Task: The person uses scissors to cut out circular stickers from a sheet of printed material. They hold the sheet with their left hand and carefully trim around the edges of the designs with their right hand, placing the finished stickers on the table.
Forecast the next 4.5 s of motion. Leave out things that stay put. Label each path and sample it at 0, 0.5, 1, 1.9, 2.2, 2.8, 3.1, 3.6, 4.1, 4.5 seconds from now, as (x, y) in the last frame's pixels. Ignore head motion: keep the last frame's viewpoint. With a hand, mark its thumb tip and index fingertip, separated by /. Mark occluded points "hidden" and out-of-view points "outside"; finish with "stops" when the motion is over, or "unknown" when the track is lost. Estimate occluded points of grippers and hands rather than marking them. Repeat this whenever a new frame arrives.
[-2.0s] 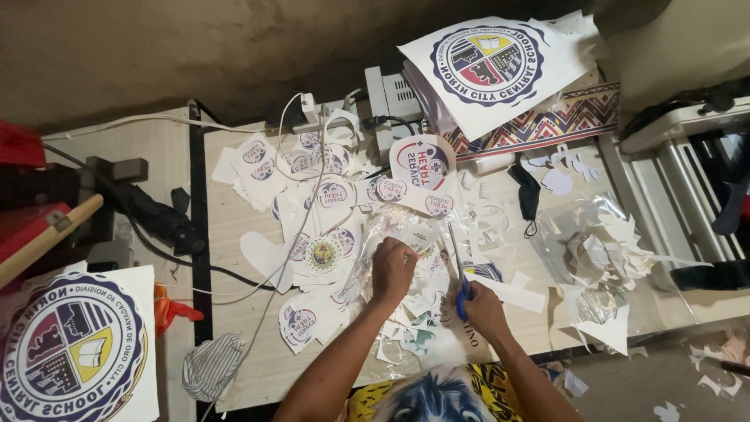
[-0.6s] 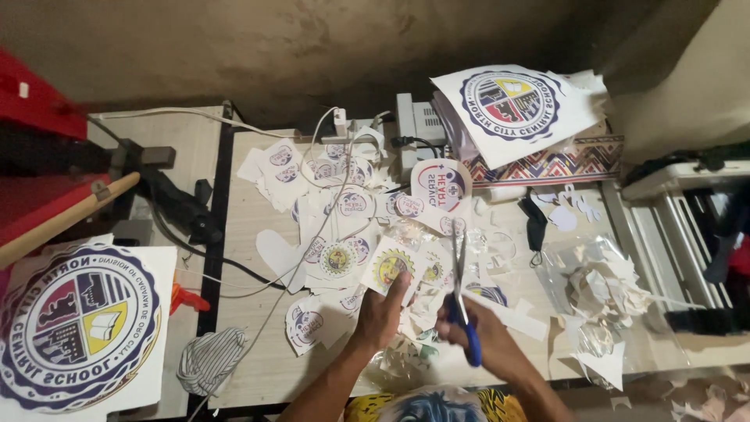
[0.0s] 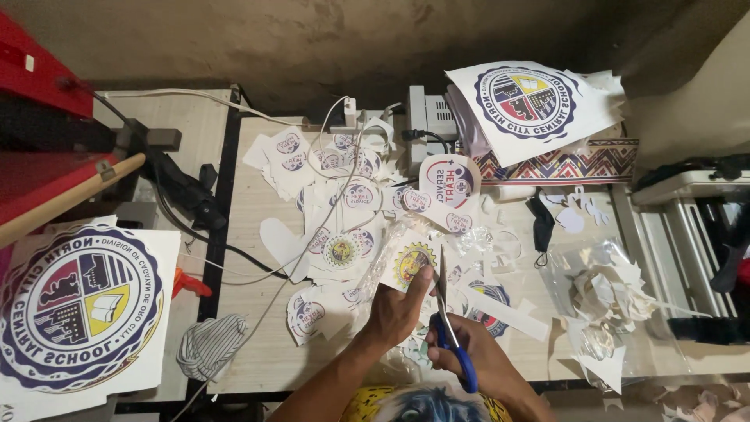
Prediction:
blue-handled scissors: (446, 316) (449, 320) (452, 317) (464, 318) (469, 318) (482, 322) (485, 323) (491, 324) (446, 319) (454, 315)
yellow gear-logo sticker: (412, 266) (416, 268) (416, 267) (425, 274) (427, 273) (424, 279) (421, 281) (416, 282) (410, 257) (424, 271)
left hand: (425, 273)/(429, 269) (431, 272)/(437, 272) (429, 269)/(432, 286) (438, 286)/(436, 304) (438, 286)/(436, 300) (432, 292)/(432, 305) (430, 295)/(425, 313) (425, 302)/(426, 309) (417, 261)/(425, 266) (431, 290)/(439, 277)
right hand: (426, 356)/(431, 346) (430, 350)/(434, 350) (441, 348)/(445, 351) (454, 353)/(457, 349) (459, 350)/(464, 349) (479, 355)/(492, 357) (486, 356)/(500, 357) (498, 363)/(508, 359) (433, 350)/(439, 353) (437, 346)/(440, 342)

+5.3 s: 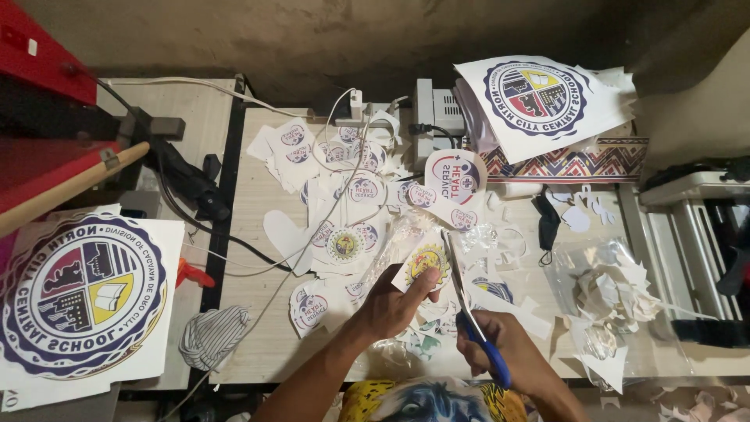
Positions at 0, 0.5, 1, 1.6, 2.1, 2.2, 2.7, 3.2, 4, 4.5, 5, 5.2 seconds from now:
blue-handled scissors: (466, 312) (480, 315) (489, 318) (480, 313) (455, 315) (458, 313) (463, 311) (470, 312) (486, 316) (493, 322) (457, 325) (452, 328)
yellow gear-logo sticker: (425, 265) (427, 269) (429, 273) (428, 254) (418, 253) (422, 257) (427, 266) (427, 268) (424, 276) (422, 282) (420, 260) (423, 265)
left hand: (426, 279)/(429, 282) (434, 275)/(433, 291) (436, 278)/(431, 298) (437, 284)/(446, 278) (426, 258)/(434, 266) (426, 259)/(434, 271) (434, 270)/(434, 292) (433, 273)/(434, 294) (429, 280)/(429, 293) (431, 286)/(431, 298) (444, 282)/(438, 292) (423, 265)/(433, 282)
right hand: (460, 348)/(464, 347) (474, 349)/(479, 350) (486, 351)/(501, 355) (471, 349)/(482, 354) (440, 351)/(449, 348) (441, 349)/(450, 347) (449, 344)/(455, 342) (463, 347)/(470, 347) (486, 352)/(505, 355) (498, 361)/(508, 361) (445, 354)/(450, 358) (437, 360)/(444, 364)

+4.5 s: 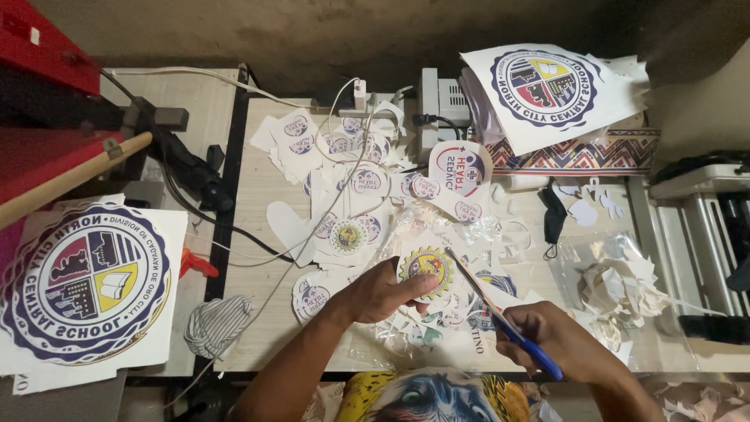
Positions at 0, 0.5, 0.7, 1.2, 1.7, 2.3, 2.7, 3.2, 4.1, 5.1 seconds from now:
blue-handled scissors: (497, 314) (460, 316) (456, 319) (462, 314) (466, 313) (477, 316) (486, 317) (491, 321) (467, 312) (482, 316)
yellow gear-logo sticker: (425, 273) (424, 250) (427, 256) (434, 268) (432, 268) (431, 267) (427, 272) (424, 274) (438, 268) (436, 272)
left hand: (434, 277)/(434, 289) (448, 273)/(442, 283) (427, 256)/(437, 273) (438, 270)/(440, 288) (436, 269)/(437, 291) (433, 271)/(431, 296) (429, 275)/(428, 300) (428, 281)/(427, 298) (441, 271)/(443, 286) (438, 274)/(438, 294)
right hand: (502, 352)/(511, 353) (448, 345)/(453, 349) (440, 350)/(446, 355) (445, 347)/(448, 345) (453, 347)/(457, 346) (468, 347)/(480, 352) (487, 353)/(494, 354) (494, 356)/(506, 360) (451, 350)/(454, 344) (477, 351)/(484, 354)

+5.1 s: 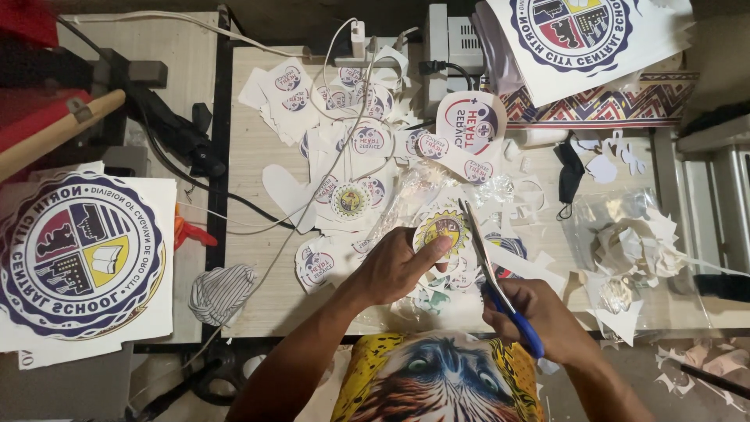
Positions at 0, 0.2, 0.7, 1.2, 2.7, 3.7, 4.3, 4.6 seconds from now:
blue-handled scissors: (491, 280) (494, 281) (503, 283) (504, 295) (504, 245) (504, 249) (515, 244) (532, 241)
yellow gear-logo sticker: (443, 236) (441, 238) (438, 242) (442, 252) (348, 199) (354, 195) stops
yellow gear-logo sticker: hidden hidden hidden hidden hidden hidden (464, 214) (459, 244)
left hand: (445, 240)/(444, 259) (445, 241)/(446, 259) (441, 248)/(439, 264) (446, 257)/(450, 267) (349, 206)/(338, 193) (449, 234)/(459, 223) (467, 223)/(466, 215) (464, 253)/(463, 242)
right hand: (484, 316)/(492, 319) (491, 317)/(496, 317) (504, 320)/(519, 324) (515, 338)/(513, 330) (485, 266)/(491, 265) (489, 265)/(490, 264) (490, 263)/(493, 261) (509, 258)/(502, 261)

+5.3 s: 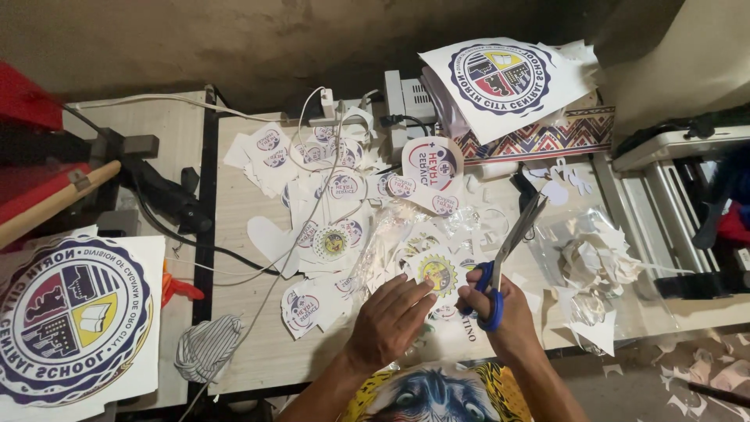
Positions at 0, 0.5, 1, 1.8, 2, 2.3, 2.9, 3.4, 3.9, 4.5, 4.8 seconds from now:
blue-handled scissors: (497, 265) (498, 261) (455, 299) (449, 313) (451, 310) (454, 311) (463, 310) (468, 308) (480, 313) (470, 304) (446, 307)
yellow gear-logo sticker: (435, 275) (436, 278) (403, 259) (416, 261) (417, 260) (416, 261) (424, 269) (425, 271) (423, 274) (420, 252) (407, 248)
left hand: (422, 316)/(432, 295) (405, 281)/(412, 270) (416, 267)/(421, 264) (427, 268)/(429, 264) (426, 270)/(429, 267) (422, 277)/(430, 258) (413, 292)/(434, 272) (417, 294)/(439, 278) (417, 296)/(439, 281) (429, 286)/(439, 275) (427, 259)/(431, 268)
right hand: (463, 291)/(469, 279) (466, 293)/(470, 279) (440, 330)/(441, 316) (433, 347)/(436, 342) (437, 343)/(443, 344) (442, 341)/(450, 343) (455, 349)/(457, 343) (462, 345)/(469, 345) (479, 347)/(488, 348) (461, 341)/(469, 344) (433, 337)/(438, 340)

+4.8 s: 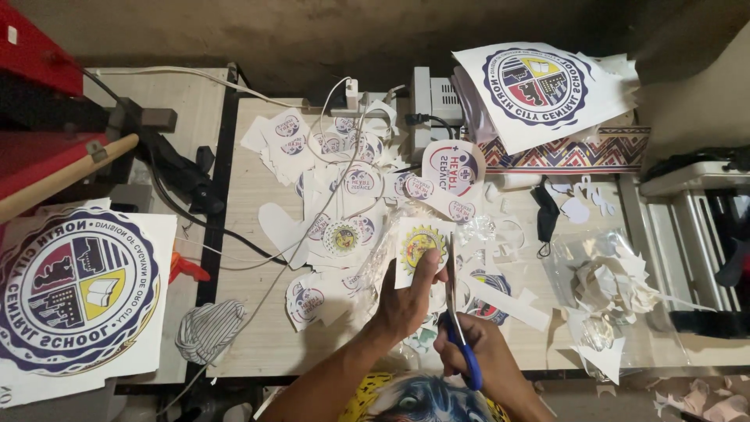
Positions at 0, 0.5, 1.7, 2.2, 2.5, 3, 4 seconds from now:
blue-handled scissors: (454, 313) (455, 309) (482, 316) (485, 318) (458, 318) (459, 309) (471, 309)
yellow gear-logo sticker: (422, 251) (432, 262) (430, 266) (425, 265) (417, 247) (429, 257) (431, 263)
left hand: (443, 265)/(445, 273) (440, 265)/(441, 281) (431, 294)/(448, 272) (434, 284)/(439, 274) (447, 266)/(448, 264) (439, 261)/(440, 281) (442, 268)/(439, 289)
right hand: (437, 342)/(442, 345) (440, 342)/(443, 339) (475, 349)/(484, 353) (482, 354)/(486, 356) (444, 346)/(450, 349) (443, 343)/(447, 341) (463, 347)/(467, 345)

